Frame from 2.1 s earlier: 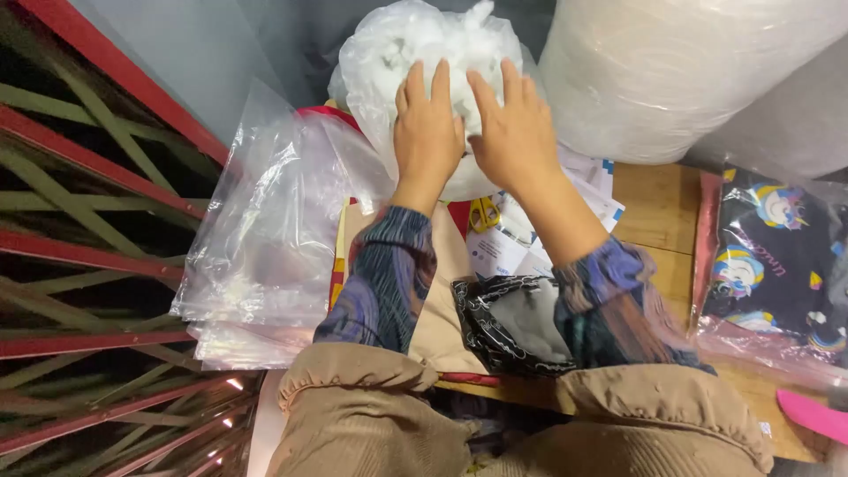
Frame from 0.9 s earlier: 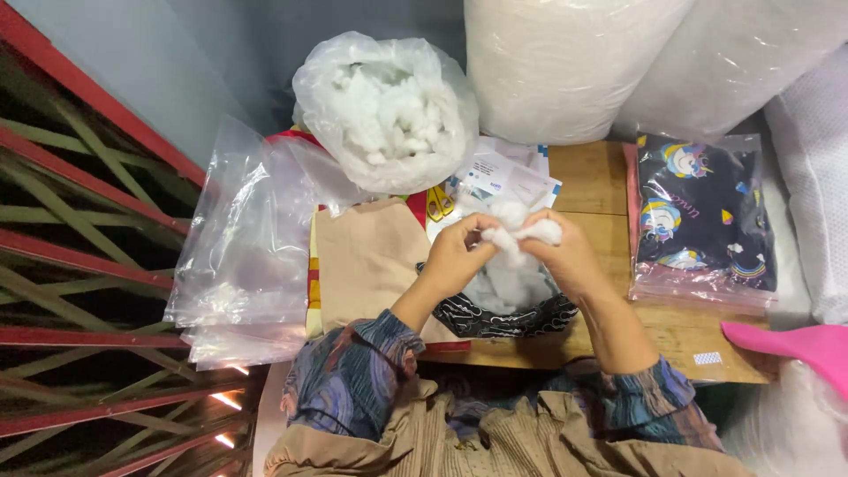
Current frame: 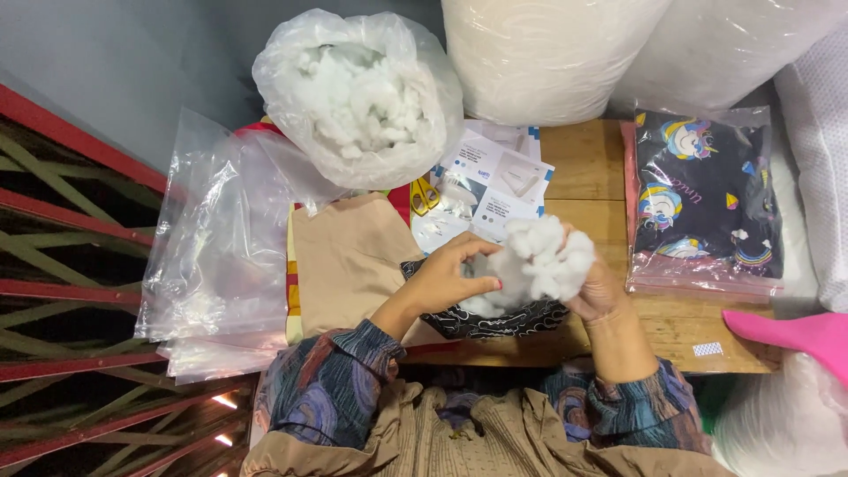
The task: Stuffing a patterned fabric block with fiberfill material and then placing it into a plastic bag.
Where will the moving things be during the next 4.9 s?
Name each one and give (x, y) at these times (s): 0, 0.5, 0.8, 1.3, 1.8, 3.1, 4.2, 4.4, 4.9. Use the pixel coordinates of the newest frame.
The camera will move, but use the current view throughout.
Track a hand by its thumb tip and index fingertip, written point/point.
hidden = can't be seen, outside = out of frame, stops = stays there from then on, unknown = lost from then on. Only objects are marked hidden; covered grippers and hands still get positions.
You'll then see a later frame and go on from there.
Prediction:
clump of white fiberfill: (546, 258) (509, 264) (504, 272) (498, 282) (511, 276) (507, 283) (498, 283) stops
left hand: (496, 287)/(498, 256) (463, 254)/(473, 245) (475, 259)/(478, 241) (492, 299)/(499, 258) (476, 322)/(496, 258) (476, 300)/(486, 266) (457, 304)/(469, 296) (447, 273)/(461, 276) (487, 317)/(487, 254)
right hand: (551, 277)/(558, 251) (548, 265)/(556, 250) (543, 277)/(533, 262) (515, 302)/(495, 252) (558, 282)/(531, 258) (543, 300)/(518, 250) (539, 294)/(519, 280) (526, 302)/(511, 242) (537, 293)/(519, 288)

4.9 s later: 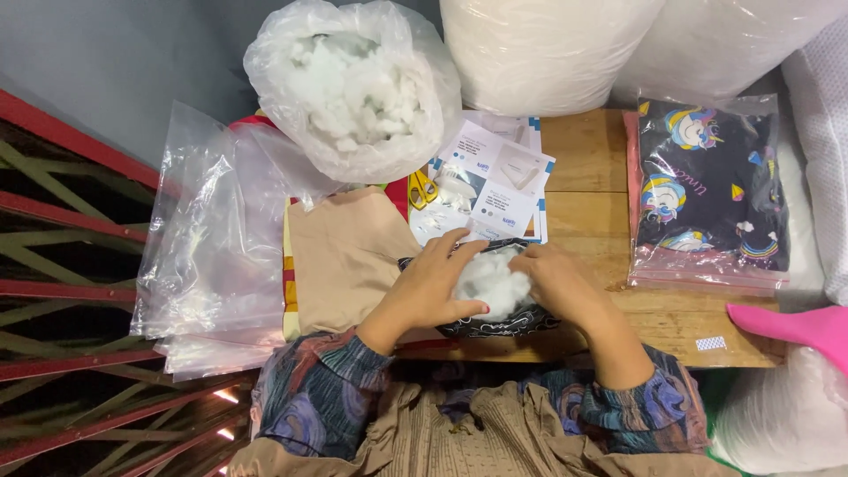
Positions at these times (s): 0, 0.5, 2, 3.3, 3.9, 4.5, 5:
clump of white fiberfill: (493, 281) (499, 276) (497, 277) (494, 275) (493, 286) (489, 278) (510, 277)
left hand: (484, 310)/(484, 246) (456, 273)/(460, 280) (447, 281)/(455, 273) (449, 285)/(460, 256) (487, 313)/(486, 283) (453, 288)/(458, 275) (483, 303)/(483, 257)
right hand: (535, 284)/(517, 279) (542, 288)/(520, 264) (539, 290)/(527, 266) (541, 277)/(532, 260) (509, 308)/(499, 281) (527, 287)/(512, 272) (550, 286)/(545, 248)

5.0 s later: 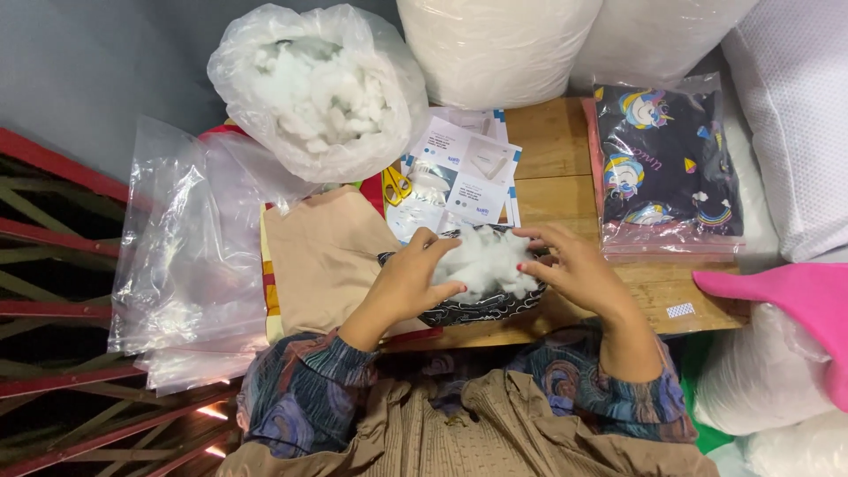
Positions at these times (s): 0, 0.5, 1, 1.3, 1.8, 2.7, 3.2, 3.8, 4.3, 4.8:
clump of white fiberfill: (485, 262) (474, 263) (485, 259) (485, 266) (469, 271) (476, 268) (477, 268) (482, 262) (477, 270) (482, 276)
left hand: (461, 289)/(458, 245) (443, 283)/(453, 274) (455, 283)/(439, 256) (463, 293)/(474, 260) (444, 283)/(443, 276) (464, 294)/(483, 268) (459, 285)/(485, 268) (461, 289)/(470, 288) (461, 304)/(474, 279) (454, 307)/(457, 291)
right hand: (523, 268)/(516, 232) (501, 280)/(494, 274) (530, 264)/(530, 228) (505, 289)/(498, 246) (500, 266)/(483, 269) (500, 265)/(492, 268) (489, 287)/(487, 267) (505, 265)/(491, 253) (497, 285)/(491, 267) (511, 281)/(510, 269)

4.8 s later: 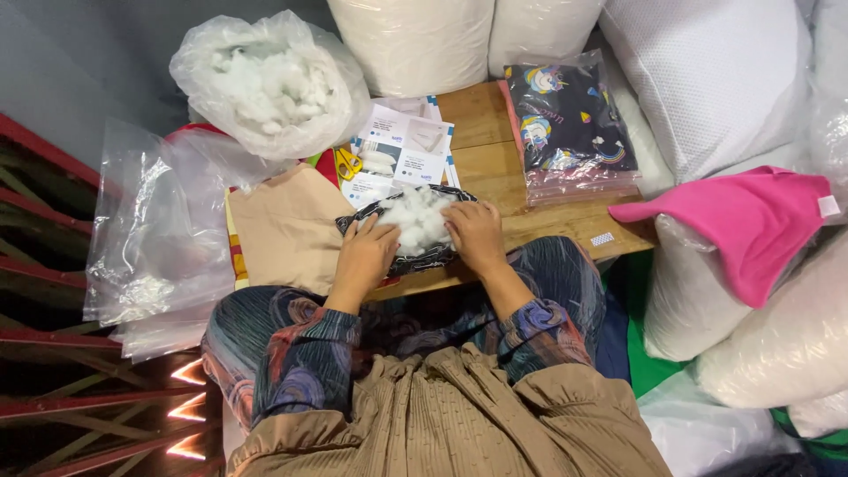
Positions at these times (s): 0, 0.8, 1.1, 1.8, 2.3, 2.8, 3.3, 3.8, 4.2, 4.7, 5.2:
clump of white fiberfill: (419, 219) (415, 218) (416, 211) (392, 231) (411, 214) (411, 217) (419, 214) (406, 225) (409, 221) (394, 216) (407, 218)
left hand: (397, 245)/(399, 232) (390, 231)/(398, 227) (397, 225)/(398, 207) (395, 254)/(389, 214) (391, 242)/(382, 208) (387, 238)/(403, 231) (399, 242)/(400, 227) (388, 235)/(398, 213) (397, 230)/(404, 210) (353, 220)/(361, 212) (352, 224)/(359, 220)
right hand: (444, 223)/(442, 212) (434, 232)/(432, 231) (440, 222)/(438, 204) (399, 234)/(397, 221) (446, 243)/(430, 198) (435, 223)/(431, 222) (454, 219)/(442, 208) (430, 235)/(413, 212) (422, 233)/(409, 207) (396, 241)/(381, 229) (391, 241)/(385, 233)

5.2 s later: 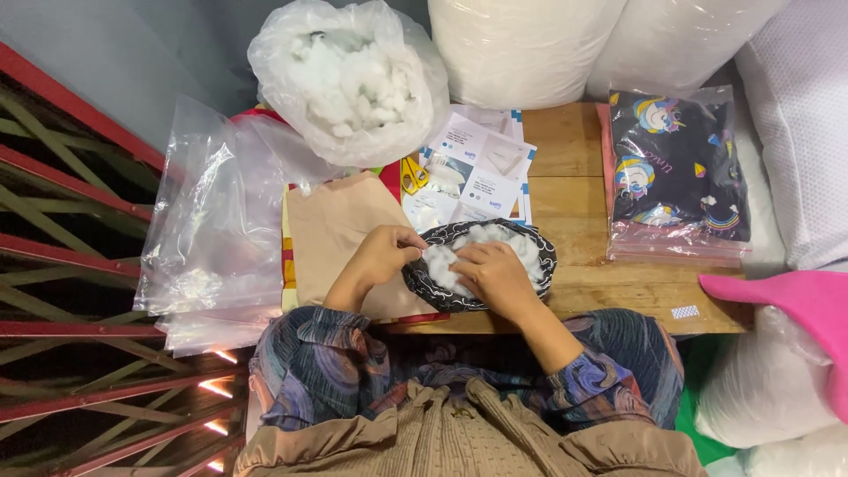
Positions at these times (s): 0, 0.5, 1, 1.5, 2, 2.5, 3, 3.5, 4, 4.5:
clump of white fiberfill: (480, 257) (490, 256) (480, 256) (483, 263) (476, 258) (471, 262) (485, 256) (466, 264) (478, 267) (503, 263)
left hand: (418, 255)/(425, 249) (469, 279)/(479, 242) (447, 267)/(448, 262) (479, 271)/(484, 234) (476, 270)/(474, 240) (414, 251)/(425, 234) (407, 260)/(413, 250) (441, 257)/(445, 230) (458, 287)/(466, 269) (484, 292)/(491, 248)
right hand: (458, 279)/(453, 270) (513, 283)/(507, 256) (515, 263)/(509, 266) (490, 270)/(489, 235) (481, 268)/(477, 236) (448, 278)/(437, 257) (436, 283)/(425, 263) (463, 277)/(457, 253) (490, 284)/(484, 267) (531, 272)/(524, 241)

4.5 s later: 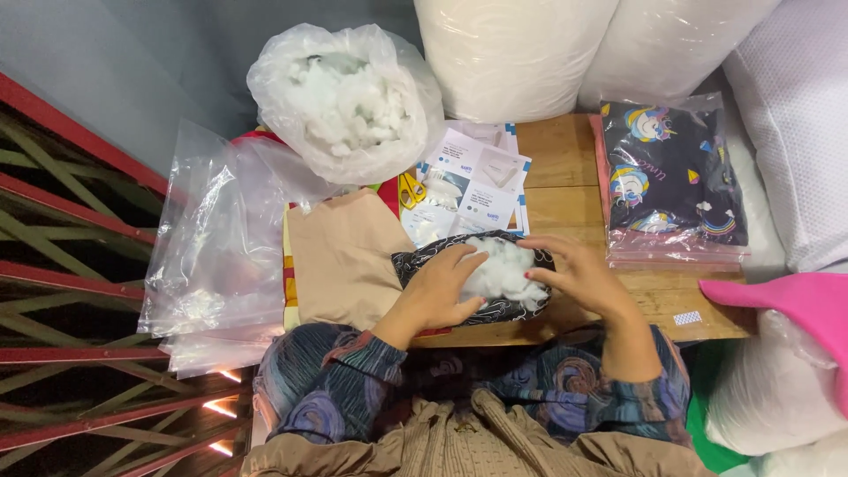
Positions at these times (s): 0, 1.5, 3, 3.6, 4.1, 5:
clump of white fiberfill: (501, 270) (495, 260) (485, 273) (467, 275) (473, 274) (500, 270)
left hand: (483, 299)/(488, 255) (471, 290)/(490, 268) (468, 288)/(471, 271) (449, 255)/(446, 239) (413, 277)/(421, 256) (428, 276)/(434, 270)
right hand: (529, 278)/(521, 248) (519, 315)/(501, 294) (511, 278)/(496, 259) (482, 291)/(471, 249) (453, 275)/(447, 260) (442, 279)/(445, 277)

